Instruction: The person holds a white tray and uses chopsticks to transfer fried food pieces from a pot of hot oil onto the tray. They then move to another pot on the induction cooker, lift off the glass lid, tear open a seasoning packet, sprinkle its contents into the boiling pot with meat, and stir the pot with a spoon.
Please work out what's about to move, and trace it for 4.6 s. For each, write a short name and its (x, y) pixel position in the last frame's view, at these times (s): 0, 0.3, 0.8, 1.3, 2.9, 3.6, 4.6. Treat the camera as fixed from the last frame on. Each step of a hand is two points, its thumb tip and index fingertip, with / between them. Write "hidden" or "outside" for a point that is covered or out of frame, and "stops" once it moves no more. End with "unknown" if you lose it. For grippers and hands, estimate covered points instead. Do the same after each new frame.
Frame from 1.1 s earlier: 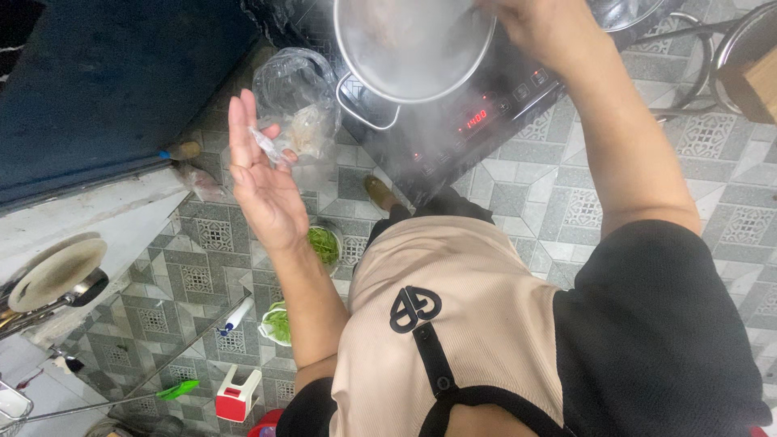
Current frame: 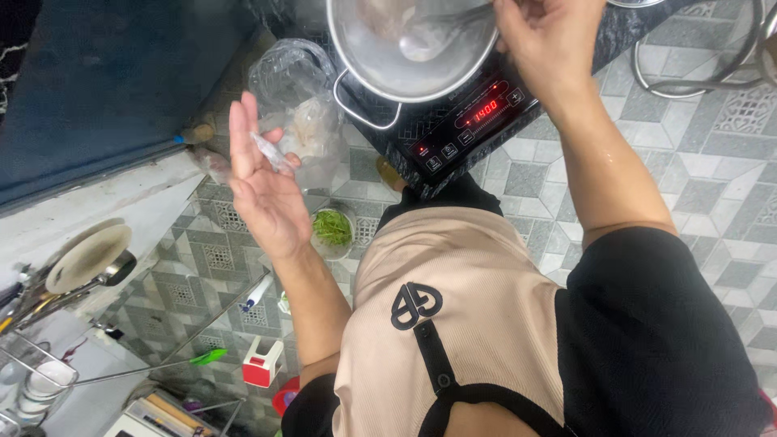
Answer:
metal spoon: (443, 29) (462, 48) (427, 82) (394, 84) hidden hidden (436, 94)
left hand: (232, 181)/(239, 111) (221, 191)/(236, 119) (217, 191)/(231, 121) (216, 193)/(227, 124) (210, 191)/(226, 119) (191, 210)/(215, 136) (191, 205)/(219, 130)
right hand: outside/(495, 6) (512, 25)/(505, 23) (464, 77)/(458, 70) (420, 90)/(420, 82) unknown

